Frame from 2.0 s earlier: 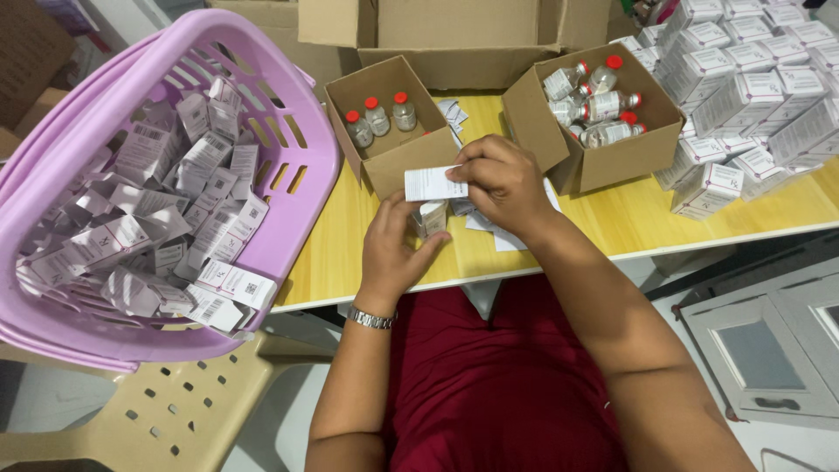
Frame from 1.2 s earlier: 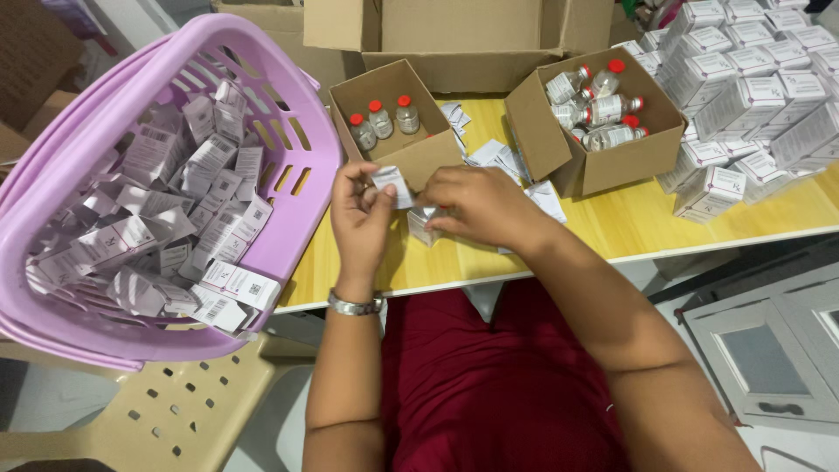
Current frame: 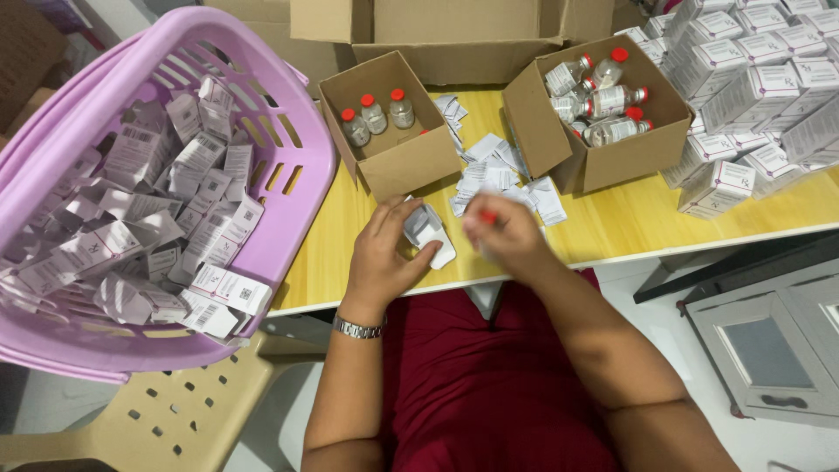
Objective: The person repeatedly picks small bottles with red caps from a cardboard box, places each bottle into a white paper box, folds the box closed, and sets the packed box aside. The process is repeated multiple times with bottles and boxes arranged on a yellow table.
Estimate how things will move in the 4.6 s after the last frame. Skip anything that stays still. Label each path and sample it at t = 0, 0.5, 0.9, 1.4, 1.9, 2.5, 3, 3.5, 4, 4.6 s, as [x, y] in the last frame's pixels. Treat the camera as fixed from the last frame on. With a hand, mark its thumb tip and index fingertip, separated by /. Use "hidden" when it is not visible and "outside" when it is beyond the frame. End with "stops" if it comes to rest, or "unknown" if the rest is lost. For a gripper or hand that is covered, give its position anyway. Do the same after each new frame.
white paper medicine box: [426, 232] [429, 233] [423, 227] [427, 231] [428, 234] [425, 236] [430, 238] [424, 228] [531, 206] [691, 178]
small glass bottle with red cap: [485, 229] [432, 207] [419, 216] [424, 223] hidden hidden hidden hidden hidden hidden
left hand: [439, 243]/[420, 199] [440, 243]/[418, 192] [436, 238]/[400, 186] [437, 244]/[399, 200] [434, 264]/[411, 223] [427, 251]/[405, 232] [428, 254]/[408, 232] [422, 246]/[410, 216] [458, 262]/[424, 210] [488, 261]/[485, 239]
right hand: [456, 217]/[462, 225] [428, 219]/[423, 182] [423, 231]/[417, 203] [431, 221]/[432, 196] [470, 233]/[436, 212] [432, 235]/[427, 222] [431, 226]/[431, 218] [425, 203]/[420, 194] [525, 215]/[534, 171] [680, 195]/[677, 169]

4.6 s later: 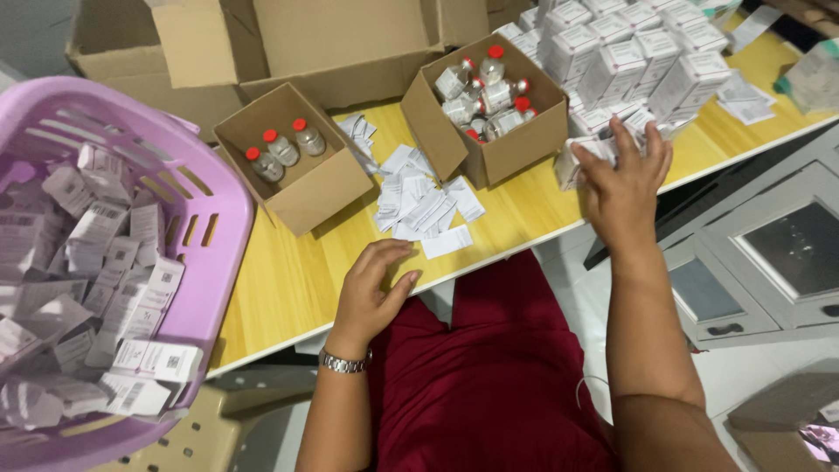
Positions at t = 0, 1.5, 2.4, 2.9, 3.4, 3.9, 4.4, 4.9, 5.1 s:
white paper medicine box: [583, 160] [573, 173] stops
white paper medicine box: [157, 359] [157, 359] [157, 359] [295, 275] [291, 222] [287, 254] [337, 266] [331, 265] [328, 268]
white paper medicine box: [155, 294] [118, 318] [138, 210] [137, 244] [171, 255] [165, 259] stops
left hand: [417, 274]/[410, 253] [176, 277]/[156, 265] [117, 244]/[101, 245] [143, 270]/[132, 275] [191, 276]/[127, 256] [256, 248]/[217, 217] [341, 296]/[293, 239] [334, 263]/[300, 249] [326, 257]/[276, 244]
right hand: [581, 175]/[573, 152] [289, 227]/[297, 225] [304, 230]/[307, 224] [309, 304]/[289, 271] [302, 252]/[297, 219] [314, 310]/[280, 253] [316, 230]/[332, 233] [314, 244]/[293, 231] [311, 251]/[293, 239]

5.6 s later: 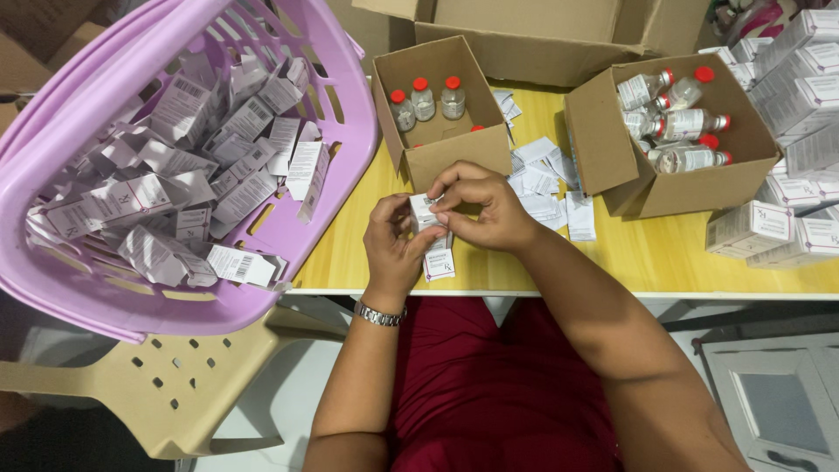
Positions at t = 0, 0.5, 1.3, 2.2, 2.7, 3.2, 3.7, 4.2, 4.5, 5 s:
white paper medicine box: [434, 235] [440, 234] [441, 221] [459, 222] [457, 224] [452, 215] [454, 231] [455, 233] [451, 239] [451, 238]
small glass bottle with red cap: [422, 100] [422, 100] [417, 89] hidden hidden [492, 241] [508, 220] [524, 198] [464, 214] [458, 220]
folded white paper leaflet: hidden hidden hidden hidden hidden [448, 222] [460, 217] [465, 208] hidden hidden
left hand: [442, 229]/[406, 197] [442, 223]/[422, 210] [437, 266]/[449, 247] [468, 256]/[450, 212] [472, 258]/[434, 205] [471, 261]/[424, 212] [482, 257]/[434, 209] [483, 259]/[448, 214] [484, 259]/[444, 221] [435, 237]/[436, 224]
right hand: [442, 216]/[440, 214] [446, 195]/[448, 192] [422, 87]/[420, 78] [522, 194]/[518, 188] [547, 205]/[552, 201] [462, 229]/[464, 222] [483, 219]/[473, 205] [515, 168]/[514, 164] [460, 227]/[472, 186] [459, 234]/[446, 201]

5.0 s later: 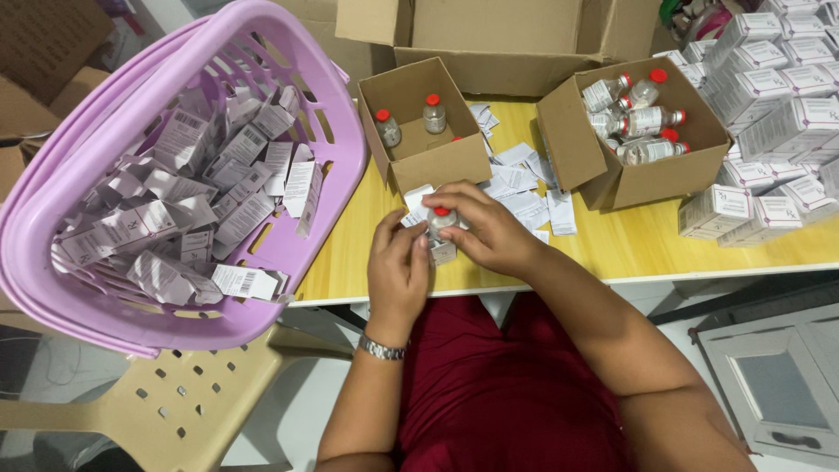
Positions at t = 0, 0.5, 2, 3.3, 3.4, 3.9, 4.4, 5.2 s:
white paper medicine box: [437, 239] [430, 236] [433, 247] [429, 222] [428, 223] [426, 217] [427, 217] [438, 232]
small glass bottle with red cap: [442, 220] [428, 228] [437, 240] [439, 207] [436, 206] [428, 208] [429, 215] [441, 231]
left hand: [422, 239]/[422, 227] [396, 219]/[402, 209] [424, 218]/[419, 196] [419, 210]/[419, 201] [417, 210]/[419, 201] [409, 211]/[412, 196] [430, 235]/[413, 199] [440, 247]/[406, 202]
right hand: [445, 235]/[429, 204] [433, 252]/[423, 226] [430, 270]/[443, 239] [436, 225]/[443, 200] [433, 220]/[439, 197] [426, 227]/[427, 204] [424, 234]/[426, 188] [447, 213]/[439, 213]

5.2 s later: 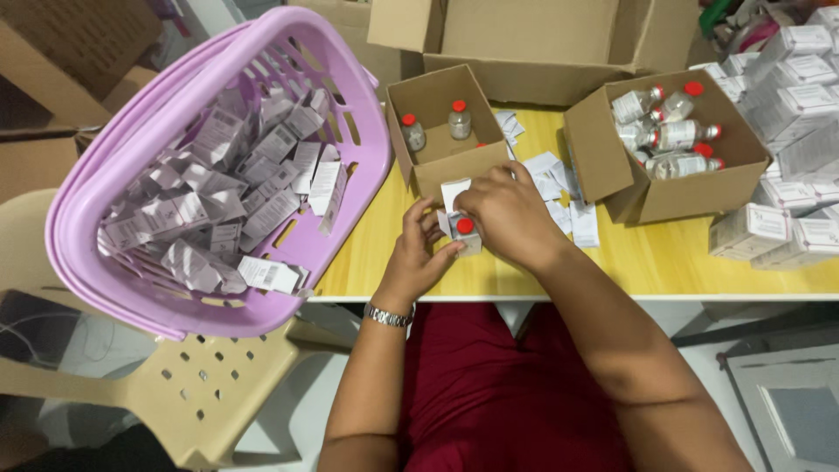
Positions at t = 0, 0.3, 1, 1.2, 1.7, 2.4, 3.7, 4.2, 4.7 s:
white paper medicine box: [461, 229] [461, 224] [454, 212] [455, 212] [450, 216] [451, 219] [464, 222] stops
small glass bottle with red cap: [464, 229] [462, 223] [457, 214] [458, 213] [454, 216] [454, 220] [466, 221] hidden hidden
left hand: [462, 245]/[431, 199] [461, 240]/[432, 201] [463, 233]/[437, 200] [463, 235]/[445, 200] [460, 241]/[446, 203] [464, 246]/[441, 200] [469, 244]/[441, 207] [464, 241]/[455, 208] [468, 244]/[461, 215]
right hand: [471, 211]/[464, 211] [464, 210]/[459, 209] [471, 216]/[465, 208] [460, 223]/[464, 202] [456, 223]/[460, 204] [457, 229]/[458, 211] [477, 202]/[475, 199] [474, 204]/[468, 200] [467, 219]/[472, 197]

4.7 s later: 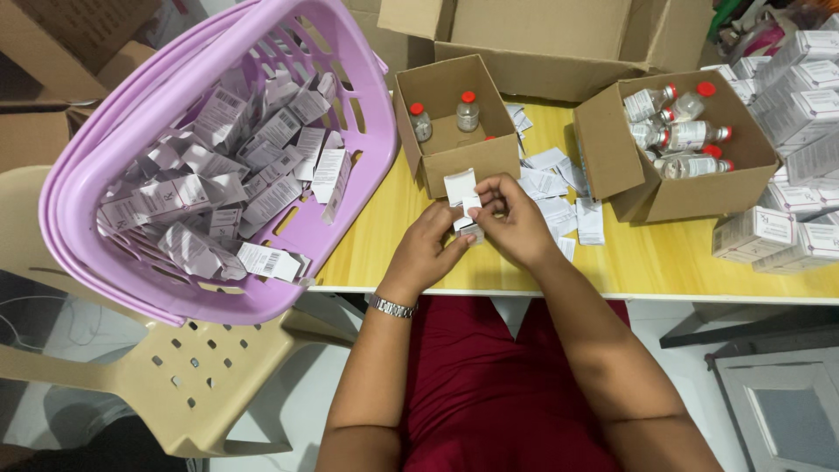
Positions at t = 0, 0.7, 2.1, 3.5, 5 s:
white paper medicine box: [467, 216] [468, 225] [506, 207] outside outside
left hand: [473, 240]/[466, 211] [471, 239]/[460, 212] [467, 243]/[453, 215] [473, 246]/[467, 245] [484, 221]/[485, 211]
right hand: [471, 216]/[477, 193] [478, 213]/[473, 206] [514, 215]/[506, 187] outside [518, 233]/[519, 203]

